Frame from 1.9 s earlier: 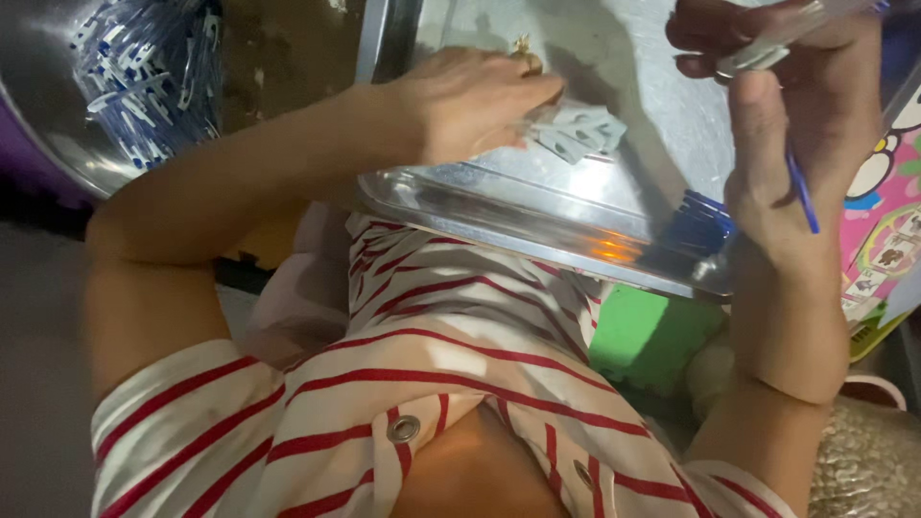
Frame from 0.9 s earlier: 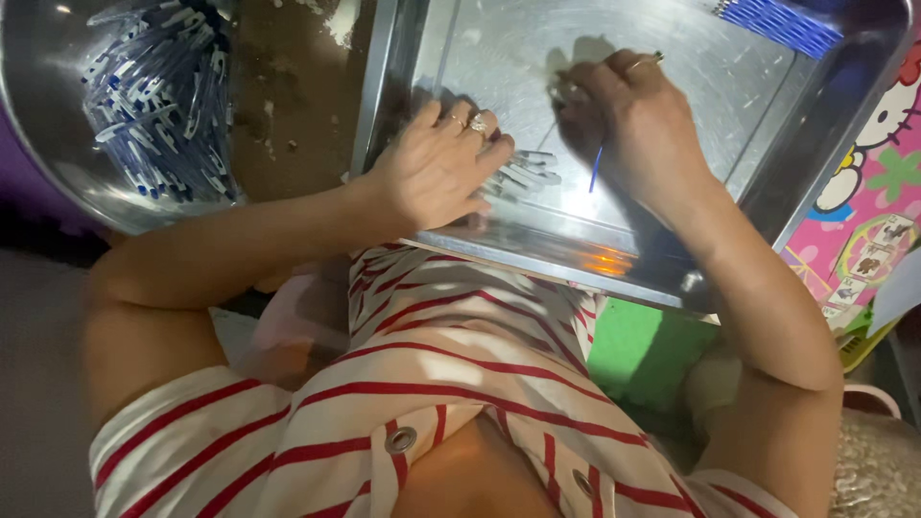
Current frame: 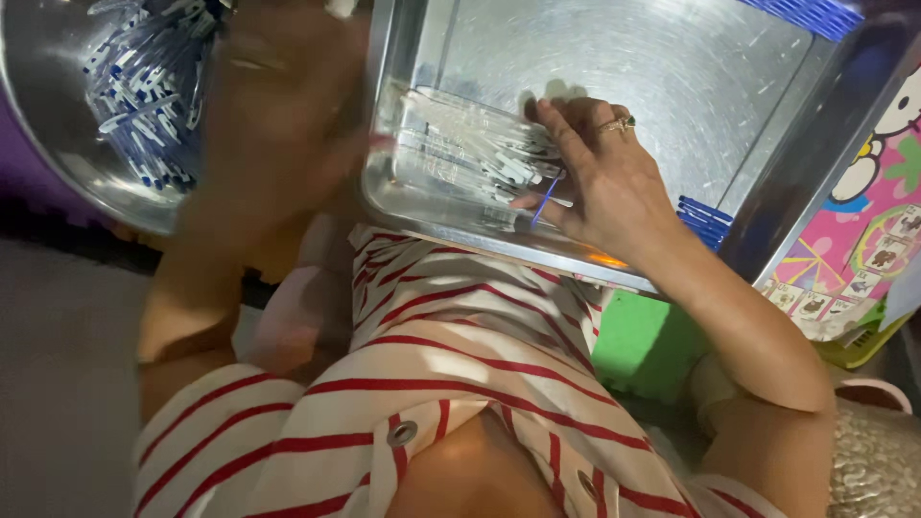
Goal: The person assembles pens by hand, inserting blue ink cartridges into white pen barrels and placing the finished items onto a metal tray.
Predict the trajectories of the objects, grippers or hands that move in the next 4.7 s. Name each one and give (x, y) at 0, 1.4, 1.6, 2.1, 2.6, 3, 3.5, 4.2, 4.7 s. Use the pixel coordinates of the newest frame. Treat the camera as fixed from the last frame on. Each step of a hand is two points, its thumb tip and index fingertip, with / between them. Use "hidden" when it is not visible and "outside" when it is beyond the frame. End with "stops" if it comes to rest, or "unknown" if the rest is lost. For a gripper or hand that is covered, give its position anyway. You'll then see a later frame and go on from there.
blue ink refill: (547, 199) (809, 125) (812, 124) (532, 215) (557, 237) (619, 195) (721, 203) (746, 230) (908, 170)
clear and white pen barrel: hidden hidden hidden hidden (61, 52) (115, 83) (341, 110) (610, 218) (590, 226)
blue pen plunger: hidden hidden hidden hidden hidden hidden (200, 25) (690, 129) (651, 143)
left hand: (391, 136)/(367, 28) (256, 126)/(239, 122) (250, 124)/(240, 118) (149, 117)/(151, 117) (93, 61)/(64, 81) (219, 108)/(139, 81) (413, 164)/(385, 130) (575, 275)/(596, 220) (571, 265)/(600, 231)
right hand: (516, 203)/(538, 102) (838, 36)/(830, 29) (837, 45)/(835, 23) (490, 176)/(509, 147) (519, 189)/(518, 159) (585, 136)/(568, 112) (661, 138)/(634, 148) (656, 177)/(656, 126) (795, 175)/(742, 173)

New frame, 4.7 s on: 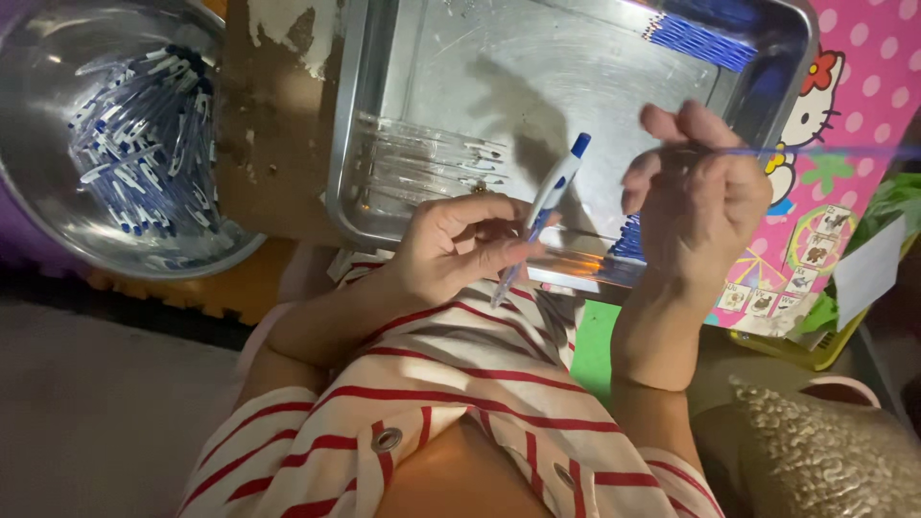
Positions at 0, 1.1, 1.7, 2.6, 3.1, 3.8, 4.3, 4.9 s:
blue ink refill: (784, 151) (741, 155) (673, 307) (622, 354) (617, 363) (576, 366) (665, 205) (700, 205)
clear and white pen barrel: (540, 219) (543, 270) (547, 262) (539, 252) (536, 246) (527, 222) (554, 241) (548, 245)
blue pen plunger: (581, 144) (598, 221) (595, 206) (561, 211) (553, 213) (542, 178) (607, 205) (621, 207)
left hand: (526, 253)/(550, 224) (527, 300)/(543, 288) (534, 298)/(535, 262) (530, 280)/(526, 256) (525, 267)/(522, 251) (513, 250)/(516, 228) (530, 269)/(547, 249) (531, 278)/(544, 235)
right hand: (701, 163)/(663, 167) (619, 217)/(622, 206) (576, 283)/(605, 289) (547, 297)/(565, 301) (542, 299)/(556, 297) (526, 283)/(533, 281) (597, 200)/(607, 185) (630, 187)/(629, 183)

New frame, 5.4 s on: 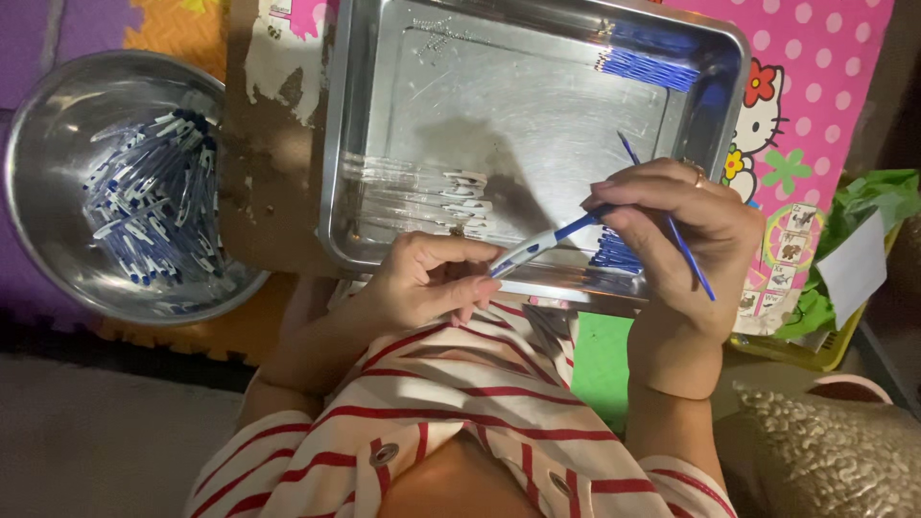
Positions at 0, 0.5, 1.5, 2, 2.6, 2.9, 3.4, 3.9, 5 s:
blue ink refill: (669, 220) (731, 267) (594, 203) (566, 196) (569, 182) (571, 185) (578, 181) (561, 202) (683, 69)
clear and white pen barrel: (511, 260) (470, 262) (477, 239) (455, 163) (394, 130) (370, 120) (370, 116) (468, 187) (443, 10)
blue pen plunger: (580, 224) (636, 217) hidden hidden hidden hidden hidden hidden hidden
blue ink refill: hidden hidden (464, 248) (501, 189) (502, 170) (499, 170) (493, 168) (501, 195) (654, 58)
left hand: (494, 290)/(515, 259) (471, 279)/(491, 275) (408, 234)/(484, 207) (455, 170)/(460, 138) (375, 125)/(385, 87) (340, 113)/(358, 71) (446, 156)/(426, 133) (460, 192)/(466, 192) (434, 19)/(427, 11)
right hand: (602, 212)/(601, 194) (674, 211)/(668, 203) (537, 207)/(539, 192) (515, 201)/(511, 186) (521, 183)/(519, 180) (520, 183)/(518, 180) (526, 177)/(526, 172) (511, 198)/(516, 193) (667, 68)/(669, 52)

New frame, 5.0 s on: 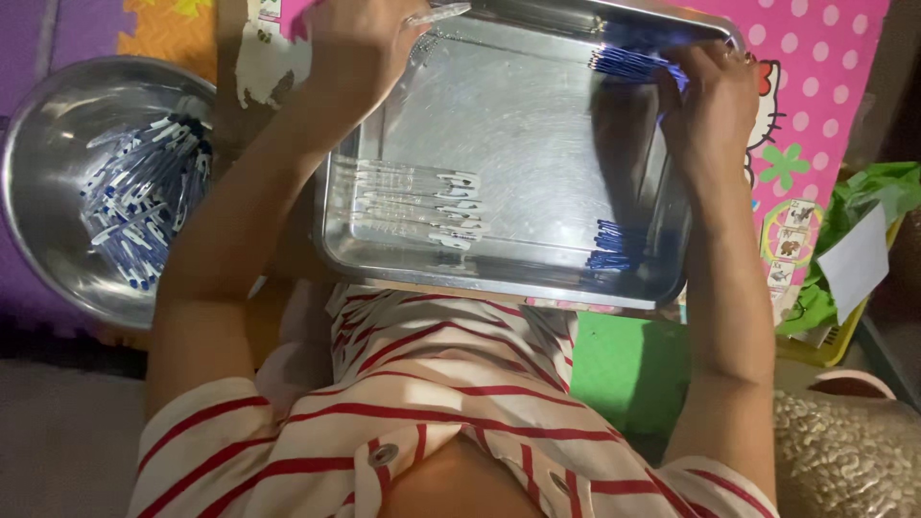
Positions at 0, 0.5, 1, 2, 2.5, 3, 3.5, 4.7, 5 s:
blue ink refill: (673, 72) hidden hidden (505, 224) (512, 231) (515, 215) (589, 189) (590, 300) (579, 314)
clear and white pen barrel: (432, 16) (426, 55) (442, 27) hidden hidden hidden hidden hidden hidden
clear and white pen barrel: hidden hidden hidden hidden hidden hidden (215, 175) (475, 280) (478, 277)
left hand: (424, 26)/(416, 18) (416, 54)/(423, 68) (435, 35)/(434, 10) (108, 174)/(96, 167) (241, 198)/(240, 202) (207, 207)/(220, 211) (193, 174)/(162, 130) (463, 289)/(500, 227) (471, 291)/(499, 224)
right hand: (658, 70)/(659, 55) (647, 111)/(642, 101) (645, 86)/(646, 81) (477, 231)/(473, 212) (468, 250)/(471, 204) (495, 212)/(491, 185) (552, 190)/(548, 180) (501, 282)/(536, 284) (502, 288)/(520, 291)

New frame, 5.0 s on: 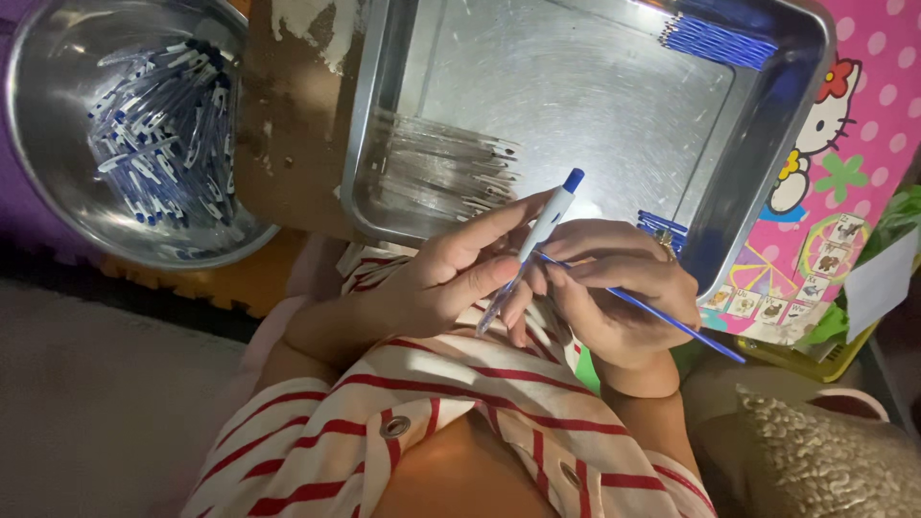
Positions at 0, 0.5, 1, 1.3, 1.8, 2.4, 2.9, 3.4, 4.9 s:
blue ink refill: (643, 307) (637, 323) (611, 367) (696, 269) (673, 212) (670, 215) (715, 221) (711, 273) (610, 237)
clear and white pen barrel: (528, 252) (534, 237) (526, 228) (531, 247) (550, 249) (542, 241) (533, 258) (527, 247) (510, 228)
blue pen plunger: (573, 180) (562, 186) (555, 165) (583, 175) (604, 209) (604, 198) (624, 215) (617, 220) hidden
left hand: (520, 266)/(557, 195) (517, 263)/(548, 192) (513, 252)/(532, 186) (515, 259)/(555, 196) (524, 265)/(546, 233) (521, 274)/(532, 238) (513, 288)/(525, 256) (513, 267)/(529, 243) (507, 251)/(518, 211)
right hand: (556, 267)/(578, 273) (546, 265)/(567, 274) (533, 270)/(538, 275) (684, 239)/(634, 206) (619, 188)/(606, 193) (620, 184)/(606, 178) (653, 202)/(647, 187) (645, 229)/(646, 217) (565, 200)/(550, 185)

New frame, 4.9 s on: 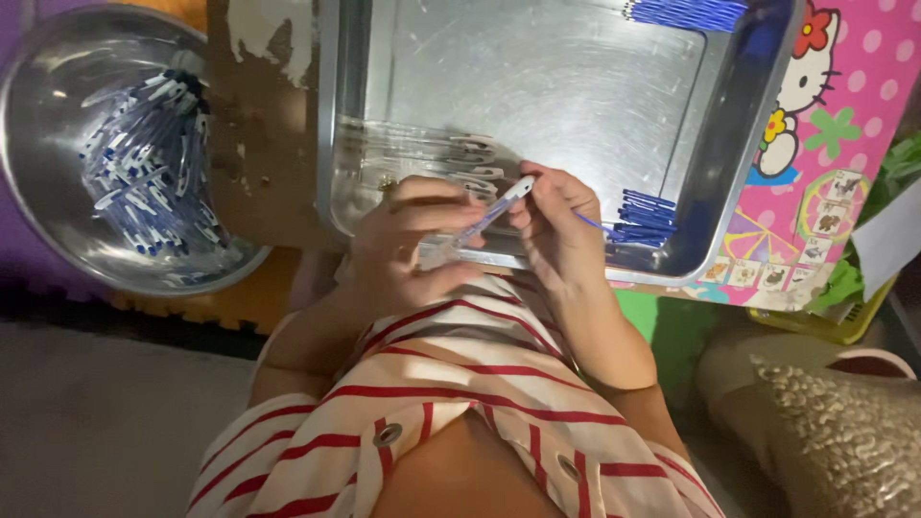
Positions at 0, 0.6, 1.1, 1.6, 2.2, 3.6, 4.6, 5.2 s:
blue ink refill: (587, 220) (575, 241) (584, 229) (620, 233) (677, 164) (662, 112) (491, 161) (573, 134)
clear and white pen barrel: (479, 223) (427, 182) (392, 169) (424, 187) (446, 42) (498, 14) hidden hidden
blue ink refill: (482, 222) (511, 208) (519, 201) (535, 194) hidden hidden hidden hidden
left hand: (470, 247)/(475, 206) (425, 196)/(435, 174) (395, 181)/(414, 143) (494, 201)/(503, 173) (463, 27)/(449, 59) outside (220, 178)/(233, 179) (211, 213)/(188, 212)
right hand: (537, 188)/(521, 175) (518, 214)/(522, 192) (536, 208)/(538, 200) (576, 198)/(571, 194) (664, 108)/(660, 101) (624, 44)/(618, 10) (460, 188)/(454, 167) (529, 108)/(532, 107)

